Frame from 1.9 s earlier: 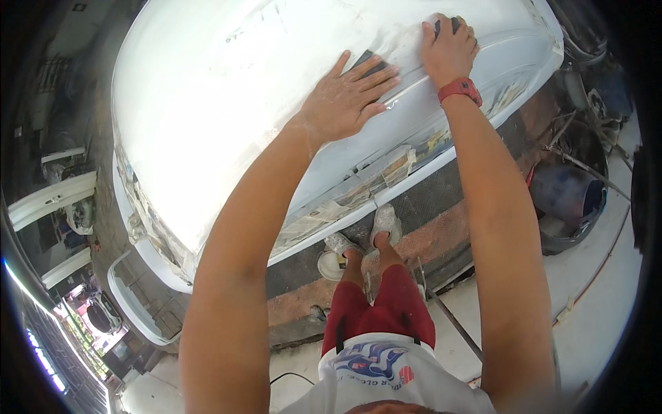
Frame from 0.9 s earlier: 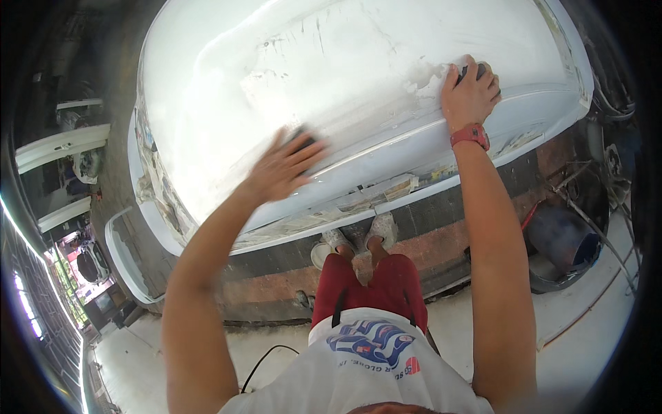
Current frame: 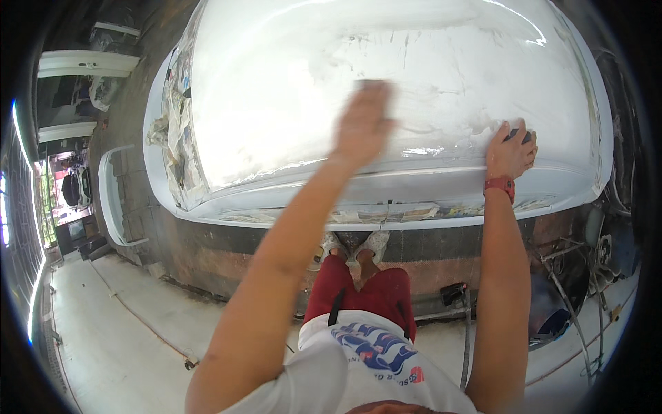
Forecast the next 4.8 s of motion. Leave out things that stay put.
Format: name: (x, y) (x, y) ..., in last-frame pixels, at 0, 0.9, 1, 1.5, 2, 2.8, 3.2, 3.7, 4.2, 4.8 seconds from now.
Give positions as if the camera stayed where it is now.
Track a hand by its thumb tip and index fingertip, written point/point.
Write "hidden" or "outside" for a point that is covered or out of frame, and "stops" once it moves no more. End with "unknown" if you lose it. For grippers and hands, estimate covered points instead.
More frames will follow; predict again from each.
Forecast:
black sanding block: (370, 89) (350, 113) (317, 112) (215, 161) (272, 90) (361, 35) (268, 73) (277, 48) (270, 36) (273, 22)
left hand: (379, 119)/(373, 87) (369, 133)/(353, 99) (337, 138)/(327, 106) (230, 154)/(212, 153) (299, 100)/(280, 81) (392, 52)/(374, 31) (296, 82)/(279, 63) (297, 48)/(282, 34) (289, 35)/(271, 26) (292, 19)/(276, 11)

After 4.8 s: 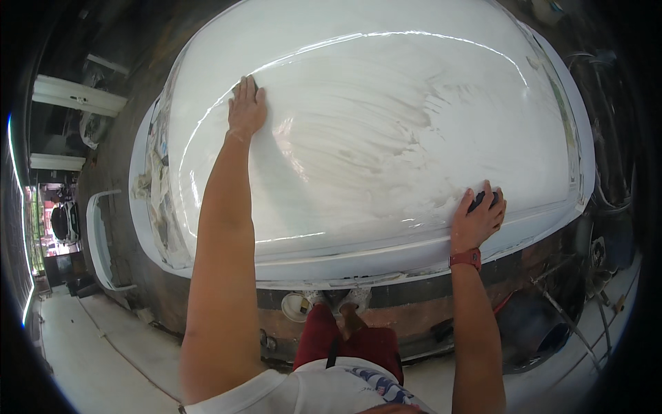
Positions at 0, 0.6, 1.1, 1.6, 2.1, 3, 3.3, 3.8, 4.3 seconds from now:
black sanding block: (244, 91) (246, 90) (395, 103) (398, 140) (333, 177) (269, 228) (416, 205) (408, 191) (275, 201)
dark blue cloth: (482, 200) (483, 201) (483, 198) (483, 193) (355, 194) (493, 179) stops
left hand: (262, 88)/(248, 78) (263, 86)/(252, 76) (408, 132)/(406, 100) (422, 175)/(417, 139) (344, 206)/(338, 178) (268, 257)/(282, 240) (407, 238)/(429, 222) (407, 225)/(426, 202) (288, 232)/(287, 200)
right hand: (472, 192)/(488, 182) (471, 194)/(488, 184) (470, 190)/(488, 181) (475, 187)/(488, 177) (348, 183)/(355, 191) (476, 167)/(496, 166) stops

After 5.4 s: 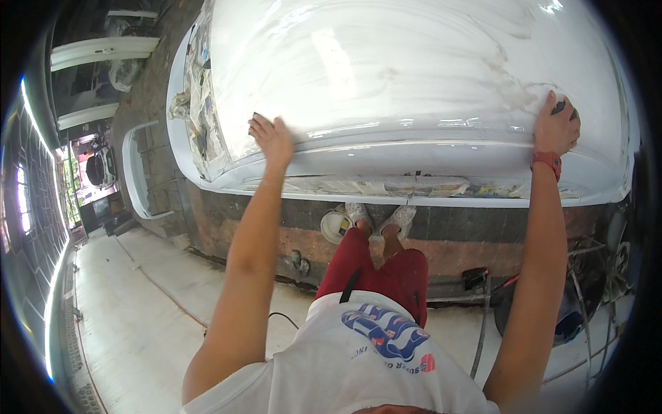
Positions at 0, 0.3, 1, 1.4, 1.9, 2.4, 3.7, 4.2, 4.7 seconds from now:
black sanding block: (259, 122) (321, 99) (245, 139) (256, 136) (272, 131) (311, 126) (438, 79) (384, 79) (321, 47)
left hand: (288, 118)/(264, 108) (344, 118)/(327, 91) (252, 120)/(236, 135) (278, 121)/(259, 120) (275, 157)/(286, 138) (304, 145)/(328, 136) (433, 110)/(450, 87) (382, 107)/(399, 79) (333, 68)/(332, 40)

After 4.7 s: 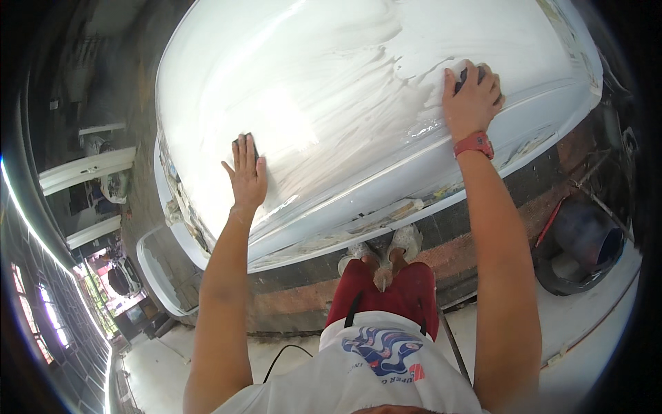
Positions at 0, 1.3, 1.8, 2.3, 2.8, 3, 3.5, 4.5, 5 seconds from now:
black sanding block: (243, 146) (259, 172) hidden hidden hidden hidden (377, 304) (411, 312) (408, 316)
dark blue cloth: (471, 77) (480, 64) (503, 184) (498, 260) (498, 278) (498, 285) (428, 274) (405, 267) (396, 260)
left hand: (260, 158)/(249, 136) (274, 175)/(260, 155) (262, 197)/(253, 175) unknown
right hand: (450, 72)/(469, 63) (467, 62)/(483, 55) unknown

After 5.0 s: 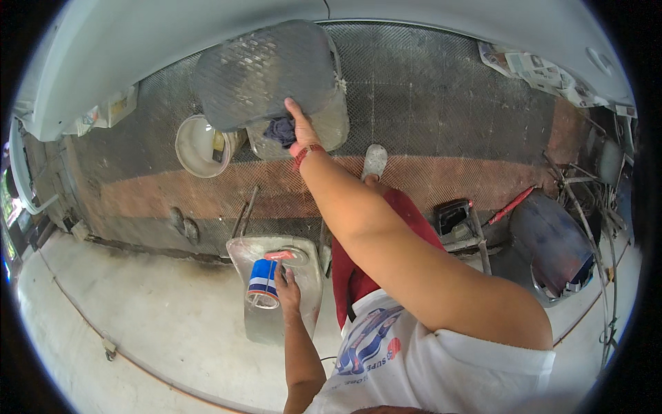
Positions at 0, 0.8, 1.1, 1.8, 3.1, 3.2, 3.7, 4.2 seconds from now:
black sanding block: (282, 271) (275, 261) (274, 246) (234, 206) (273, 127) (276, 121) (282, 123) hidden
dark blue cloth: (280, 130) (482, 131) (482, 144) (261, 154) (331, 124) (332, 122) (291, 111) (257, 130)
gray plastic step stool: (269, 79) (454, 85) (451, 102) stops
white plastic bucket: (205, 145) (205, 145) (205, 145) (205, 145) (282, 116) stops
left hand: (288, 269)/(279, 262) (283, 256)/(271, 245) (282, 238)/(270, 227) (235, 199)/(235, 195) (275, 126)/(273, 118) (278, 122)/(277, 115) (271, 117)/(275, 116) (252, 124)/(259, 116)
right hand: (289, 98)/(288, 103) (500, 107)/(482, 107) (499, 135)/(480, 132) (244, 148)/(258, 135) (321, 111)/(332, 110) (322, 110)/(332, 111) (284, 104)/(289, 104) (250, 114)/(253, 117)

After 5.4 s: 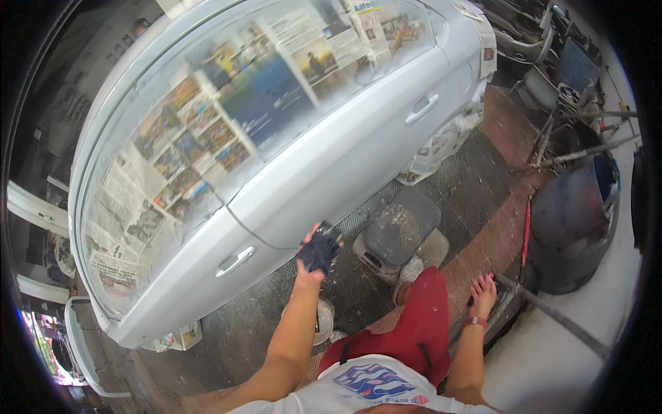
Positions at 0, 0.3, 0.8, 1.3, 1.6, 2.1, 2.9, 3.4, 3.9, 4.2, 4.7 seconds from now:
black sanding block: (326, 230) (431, 139) (279, 14) (194, 26) (194, 19) (197, 14) (119, 91) (97, 131) (130, 78) (224, 4) (191, 28)
dark blue cloth: (318, 254) (436, 167) (510, 94) outside outside outside stops
left hand: (310, 237)/(319, 224) (418, 128)/(422, 132) (262, 1)/(265, 7) (213, 18)/(195, 20) (207, 18)/(197, 15) (220, 5)/(202, 9) (149, 66)/(127, 87) (122, 101)/(106, 128) (165, 59)/(145, 70) outside/(224, 1) (215, 17)/(189, 27)
right hand: (489, 279)/(485, 276) (465, 156)/(444, 153) (529, 83)/(505, 79) outside outside outside stops

